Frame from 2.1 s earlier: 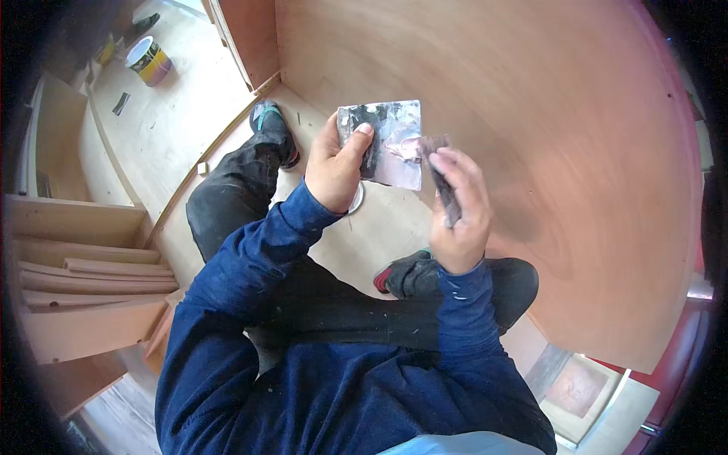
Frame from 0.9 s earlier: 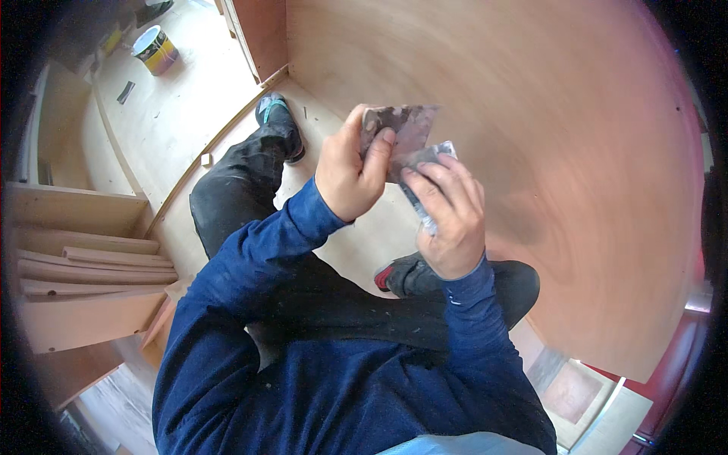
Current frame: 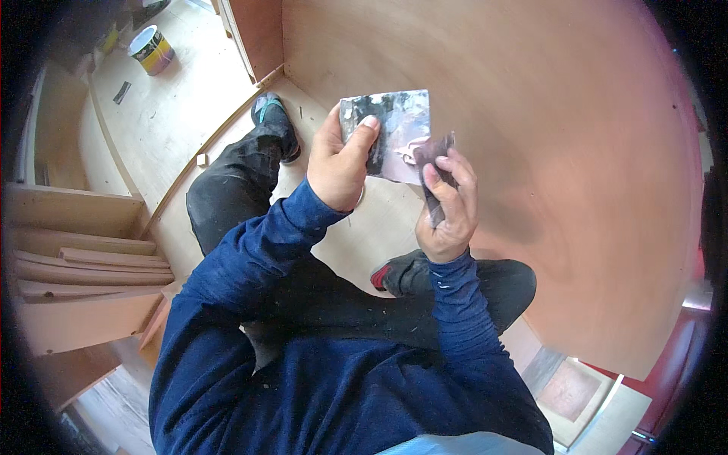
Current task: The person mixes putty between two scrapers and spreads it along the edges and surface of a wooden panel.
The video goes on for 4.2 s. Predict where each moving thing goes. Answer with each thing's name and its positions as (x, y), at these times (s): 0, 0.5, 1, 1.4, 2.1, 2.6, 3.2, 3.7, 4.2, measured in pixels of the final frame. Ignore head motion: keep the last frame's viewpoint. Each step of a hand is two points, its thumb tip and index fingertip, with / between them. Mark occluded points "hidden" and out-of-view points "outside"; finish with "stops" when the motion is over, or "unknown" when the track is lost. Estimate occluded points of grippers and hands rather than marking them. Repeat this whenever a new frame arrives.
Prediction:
wide metal scraper: (387, 133) (401, 137) (388, 139) (385, 132) (395, 138) (385, 131) (388, 134) (402, 133) (383, 127)
narrow metal scraper: (435, 173) (435, 178) (431, 172) (462, 173) (465, 161) (439, 173) (441, 173) (435, 174) (435, 184)
left hand: (373, 118)/(375, 105) (392, 138)/(389, 120) (374, 124)/(380, 115) (368, 112)/(372, 105) (381, 129)/(378, 114) (371, 117)/(375, 107) (375, 117)/(377, 106) (388, 136)/(386, 116) (366, 113)/(368, 104)
right hand: (439, 190)/(428, 162) (449, 203)/(432, 170) (444, 191)/(439, 165) (467, 196)/(459, 158) (477, 185)/(463, 147) (441, 189)/(427, 159) (446, 190)/(434, 166) (450, 200)/(431, 165) (444, 196)/(435, 163)

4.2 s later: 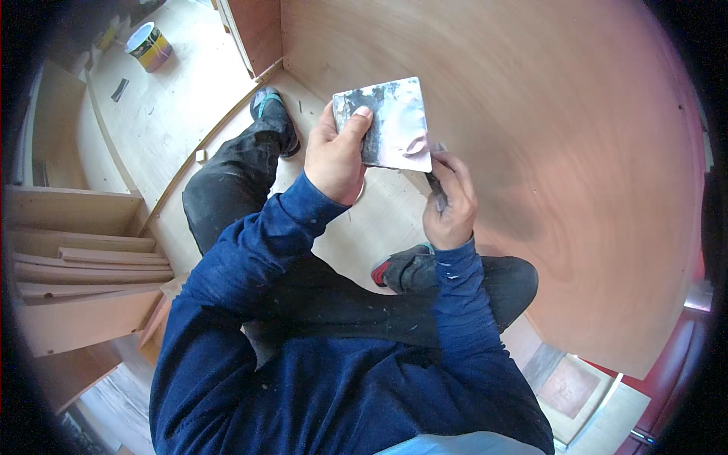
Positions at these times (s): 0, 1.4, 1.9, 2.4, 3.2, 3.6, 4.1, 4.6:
wide metal scraper: (384, 123) (401, 127) (399, 140) (388, 144) (481, 146) (514, 185) (524, 198) (533, 207)
narrow metal scraper: (437, 182) (470, 174) (454, 162) (440, 201) (533, 261) (560, 261) (551, 255) (549, 242)
left hand: (367, 109)/(369, 100) (384, 117)/(386, 103) (385, 138)/(383, 126) (366, 143)/(373, 128) (450, 149)/(451, 123) (504, 177)/(510, 165) (520, 182)/(527, 170) (530, 199)/(526, 192)
right hand: (447, 194)/(437, 160) (453, 196)/(466, 171) (449, 182)/(456, 160) (434, 215)/(442, 188) (517, 275)/(541, 245) (525, 277)/(551, 257) (527, 272)/(549, 250) (527, 268)/(540, 248)

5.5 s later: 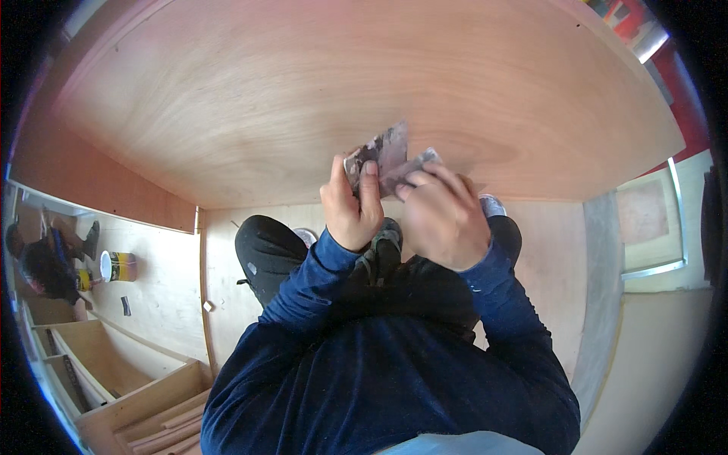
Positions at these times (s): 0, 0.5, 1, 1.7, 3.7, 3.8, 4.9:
wide metal scraper: (379, 159) (379, 156) (386, 135) (293, 128) (265, 187) (263, 188) (275, 191)
narrow metal scraper: (412, 173) (412, 172) (486, 190) (506, 121) (586, 40) (583, 38) outside
left hand: (371, 162)/(364, 152) (368, 161)/(373, 150) (359, 138)/(361, 130) (265, 140)/(264, 127) (242, 193)/(241, 182) (242, 194)/(240, 183) (253, 196)/(251, 185)
right hand: (420, 212)/(406, 189) (418, 213)/(414, 180) (493, 213)/(487, 177) (511, 147)/(506, 103) (570, 50)/(595, 35) (569, 51)/(594, 35) (523, 6)/outside

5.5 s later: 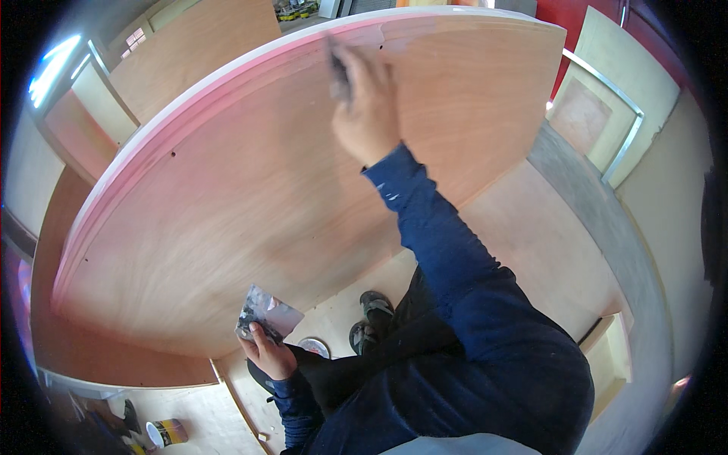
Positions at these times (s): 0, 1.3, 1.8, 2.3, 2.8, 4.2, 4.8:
wide metal scraper: (267, 316) (275, 251) (275, 249) (236, 274) (251, 303) (263, 312) (269, 305)
narrow metal scraper: (338, 68) (320, 196) (348, 232) (422, 135) (437, 33) (458, 48) (415, 47)
left hand: (252, 325)/(248, 318) (258, 267)/(257, 254) (262, 261)/(259, 253) (221, 291)/(214, 280) (236, 315)/(230, 307) (246, 320)/(244, 312) (254, 312)/(252, 304)
right hand: (350, 83)/(352, 48) (330, 218)/(323, 188) (365, 240)/(336, 226) (421, 138)/(409, 113) (425, 52)/(438, 29) (453, 45)/(457, 32) (419, 47)/(417, 37)

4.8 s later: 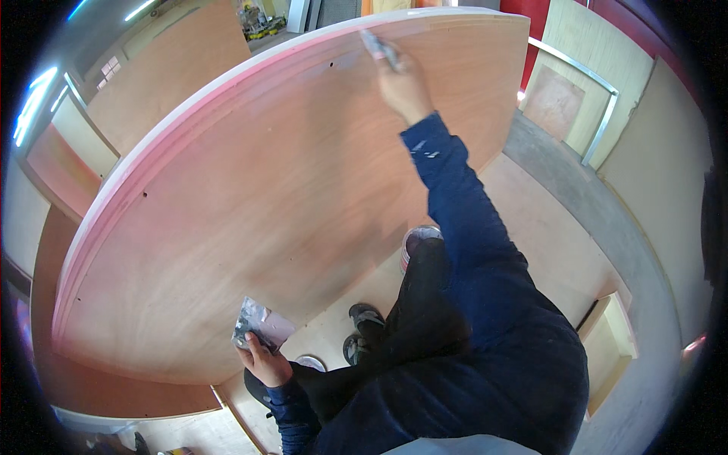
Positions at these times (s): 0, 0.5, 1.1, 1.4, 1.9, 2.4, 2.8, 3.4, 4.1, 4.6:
wide metal scraper: (262, 326) (260, 334) (263, 332) (262, 335) (259, 339) (268, 304) (269, 280) (262, 330) (236, 297) (221, 301)
narrow metal scraper: (381, 51) (365, 59) (385, 59) (401, 40) (436, 35) (305, 149) (310, 273) (356, 50) (266, 258) (297, 264)
left hand: (247, 335)/(244, 327) (245, 343)/(242, 335) (246, 341)/(245, 333) (245, 344)/(243, 336) (243, 348)/(241, 340) (254, 314)/(255, 300) (253, 296)/(255, 280) (250, 338)/(249, 322) (226, 304)/(222, 296) (207, 320)/(201, 308)
right hand: (385, 50)/(382, 41) (385, 61)/(383, 42) (385, 68)/(384, 45) (399, 57)/(403, 36) (427, 43)/(430, 27) (310, 160)/(299, 134) (317, 289)/(298, 263) (355, 67)/(359, 45) (290, 257)/(257, 258) (302, 291)/(279, 265)

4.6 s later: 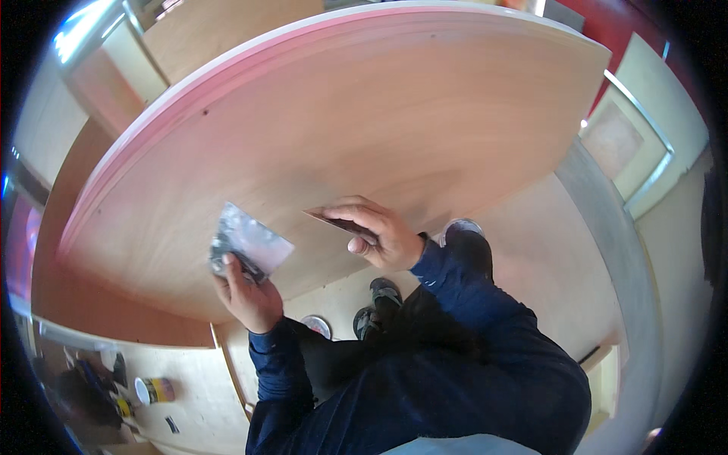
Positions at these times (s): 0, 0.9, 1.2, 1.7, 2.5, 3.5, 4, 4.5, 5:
wide metal scraper: (249, 243) (331, 207) (264, 220) (266, 259) (310, 239) (354, 211) (272, 256) (264, 288) (274, 287)
narrow metal scraper: (344, 224) (387, 198) (389, 208) (467, 44) (361, 170) (398, 221) (543, 68) (549, 56) (532, 49)
left hand: (230, 260)/(227, 247) (318, 215)/(313, 205) (250, 236)/(244, 225) (247, 269)/(244, 257) (291, 247)/(298, 234) (349, 212)/(345, 201) (252, 263)/(245, 252) (246, 294)/(241, 284) (256, 289)/(254, 280)
right hand: (342, 253)/(324, 221) (407, 211)/(384, 192) (394, 213)/(381, 191) (468, 53)/(464, 42) (362, 188)/(359, 154) (412, 240)/(388, 223) (541, 81)/(545, 54) (548, 45)/(544, 49) (536, 53)/(532, 42)

